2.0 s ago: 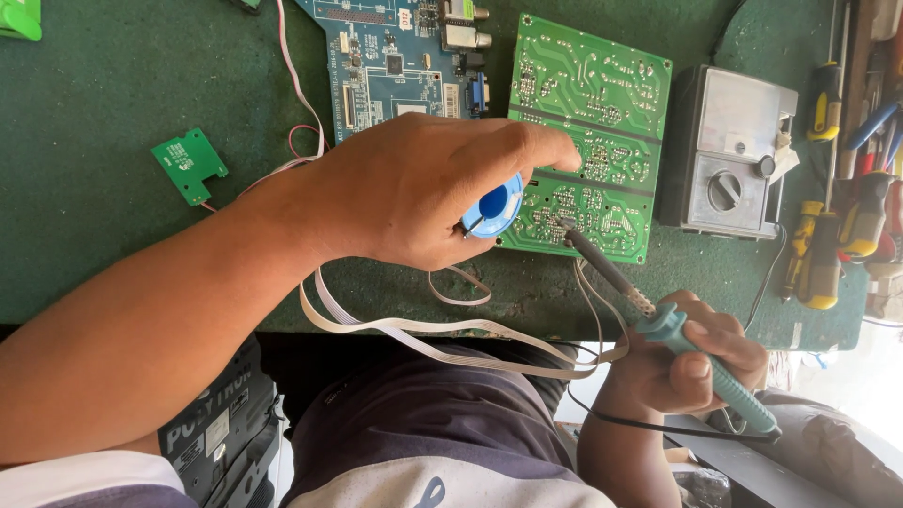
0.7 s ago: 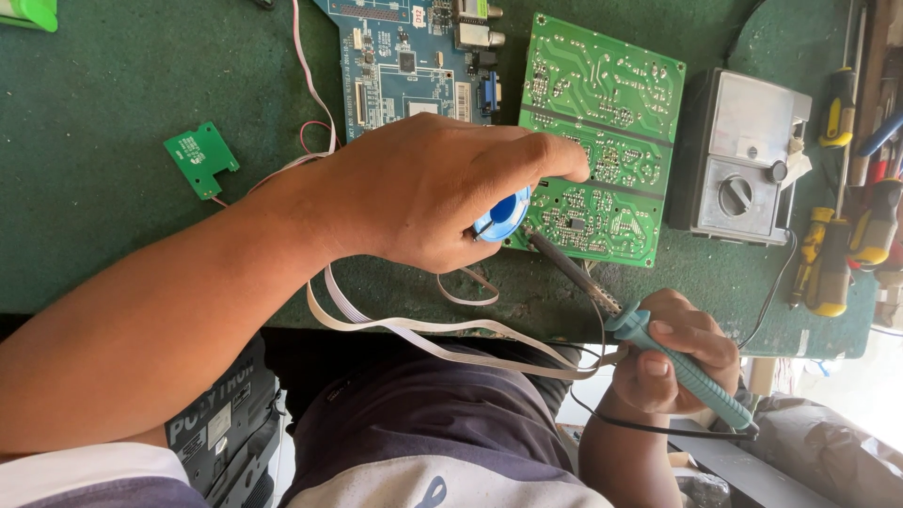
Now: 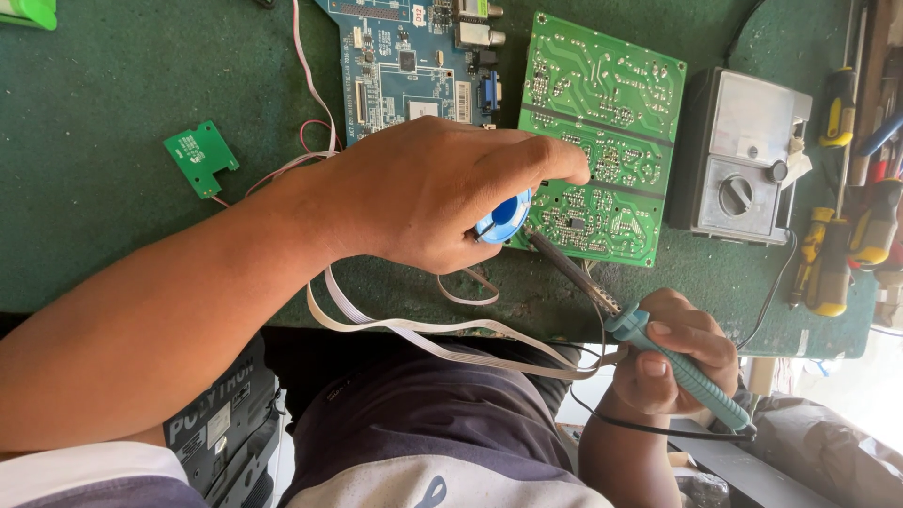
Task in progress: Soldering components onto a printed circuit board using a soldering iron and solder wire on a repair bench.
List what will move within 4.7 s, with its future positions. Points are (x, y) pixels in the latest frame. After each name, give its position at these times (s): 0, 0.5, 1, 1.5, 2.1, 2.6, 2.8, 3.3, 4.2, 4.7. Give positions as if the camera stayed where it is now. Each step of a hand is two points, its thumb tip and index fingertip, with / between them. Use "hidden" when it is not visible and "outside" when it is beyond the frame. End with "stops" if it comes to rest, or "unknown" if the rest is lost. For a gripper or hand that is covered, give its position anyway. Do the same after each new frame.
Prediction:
teal soldering iron: (631, 325) (632, 325) (632, 324) (631, 324) (631, 324) (632, 324) (632, 324) (692, 325) (698, 325) (731, 329)
blue spool of solder wire: (501, 214) (501, 212) (501, 214) (502, 210) (502, 211) (502, 212) (502, 212) (508, 176) (549, 197) (550, 212)
left hand: (491, 245)/(571, 174) (492, 240)/(571, 169) (489, 242)/(572, 173) (493, 240)/(575, 166) (491, 237)/(573, 167) (492, 239)/(573, 168) (494, 241)/(574, 168) (506, 227)/(584, 102) (547, 252)/(593, 140) (547, 267)/(592, 166)
right hand: (659, 353)/(659, 337) (659, 354)/(659, 337) (659, 354)/(659, 337) (658, 354)/(660, 338) (659, 354)/(660, 337) (660, 354)/(660, 338) (660, 355)/(660, 338) (724, 363)/(723, 343) (735, 359)/(727, 341) (768, 363)/(755, 349)

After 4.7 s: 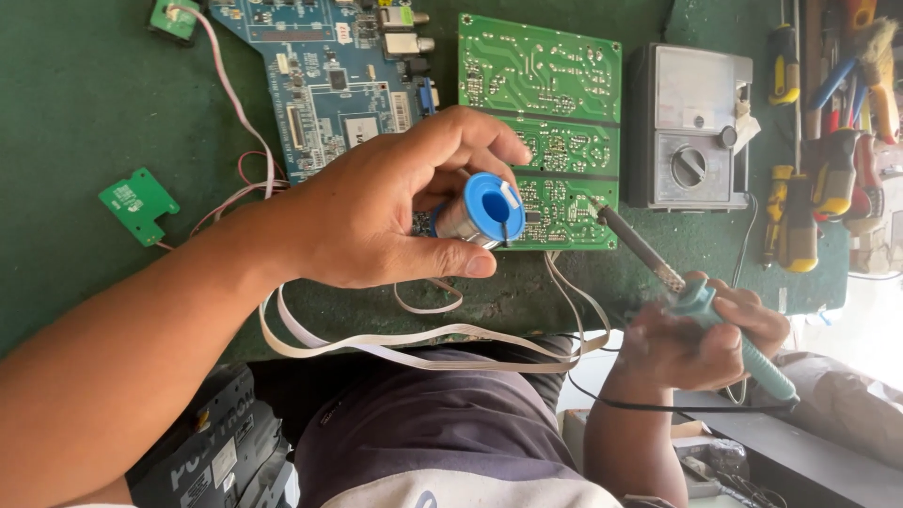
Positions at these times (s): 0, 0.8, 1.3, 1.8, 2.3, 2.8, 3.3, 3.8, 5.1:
teal soldering iron: (696, 299) (709, 300) (738, 270) (654, 182) (734, 194) (697, 267) (741, 288) (750, 289) (721, 269)
blue spool of solder wire: (483, 212) (467, 159) (453, 131) (466, 179) (431, 161) (366, 93) (376, 97) (469, 172) (483, 219)
left hand: (487, 267)/(517, 161) (481, 211)/(494, 92) (451, 142)/(479, 48) (475, 198)/(509, 97) (485, 213)/(503, 126) (430, 110)/(417, 39) (444, 122)/(425, 42) (480, 226)/(505, 116) (496, 280)/(528, 201)
right hand: (733, 329)/(721, 316) (749, 329)/(737, 311) (718, 320)/(733, 297) (553, 254)/(631, 249) (627, 238)/(709, 255) (631, 311)/(683, 302) (751, 355)/(775, 300) (756, 326)/(783, 300) (751, 303)/(748, 278)

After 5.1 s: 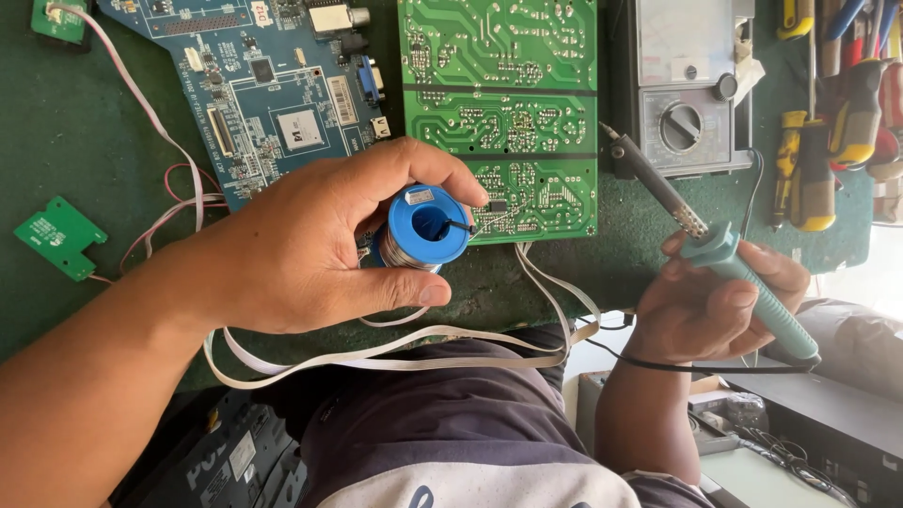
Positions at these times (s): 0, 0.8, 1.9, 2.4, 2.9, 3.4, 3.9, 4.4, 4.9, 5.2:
teal soldering iron: (714, 250) (709, 248) (720, 244) (663, 275) (613, 289) (695, 254) (663, 267) (662, 262) (642, 275) (639, 276)
blue spool of solder wire: (423, 229) (344, 173) hidden (165, 34) (148, 50) (382, 224) (386, 231) (394, 254) stops
large green circuit board: (501, 119) (501, 119) (501, 119) (497, 125) (447, 131) (450, 117) stops
blue circuit board: (282, 96) (282, 96) outside (260, 89) (192, 92) stops
left hand: (444, 297)/(475, 203) (391, 216)/(407, 121) (291, 162)/(322, 51) (253, 51)/outside (238, 81)/(177, 78) (396, 267)/(432, 168) (404, 258)/(435, 166) (398, 270)/(442, 190) (377, 265)/(430, 204) (377, 259)/(432, 204)
right hand: (747, 289)/(745, 257) (740, 289)/(742, 257) (748, 284)/(749, 255) (707, 331)/(701, 295) (671, 334)/(650, 308) (728, 299)/(732, 260) (707, 297)/(699, 267) (713, 287)/(699, 259) (687, 297)/(677, 276) (681, 298)/(672, 275)

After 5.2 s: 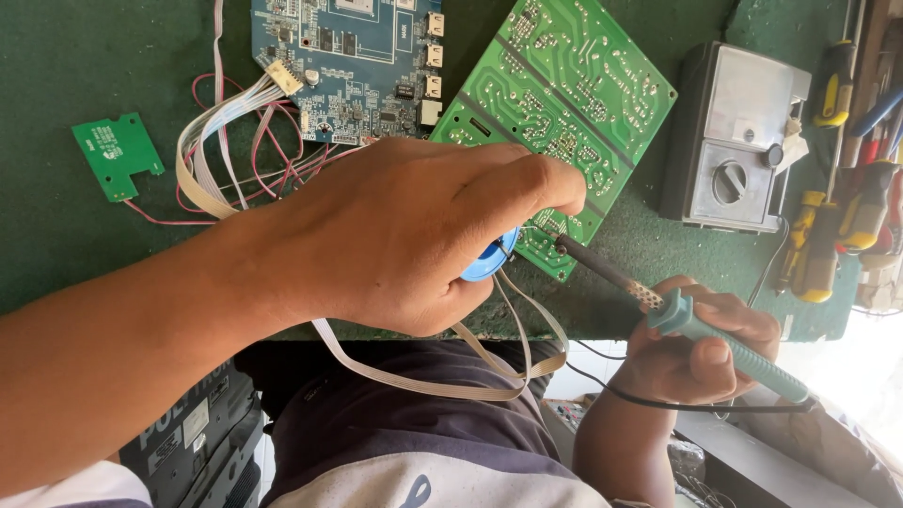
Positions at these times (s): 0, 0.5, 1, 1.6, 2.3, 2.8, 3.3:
teal soldering iron: (674, 313) (670, 313) (669, 314) (670, 317) (687, 326) (688, 329) (692, 330)
blue spool of solder wire: (490, 253) (489, 254) (492, 255) (493, 252) (498, 267) (500, 276) (506, 282)
left hand: (464, 247)/(554, 205) (464, 252)/(552, 208) (468, 246)/(558, 208) (470, 252)/(561, 200) (478, 259)/(567, 226) (483, 261)/(568, 236) (493, 267)/(571, 244)
right hand: (714, 341)/(706, 318) (711, 341)/(705, 316) (710, 341)/(702, 319) (712, 343)/(705, 322) (729, 353)/(716, 334) (731, 358)/(720, 337) (730, 360)/(725, 341)

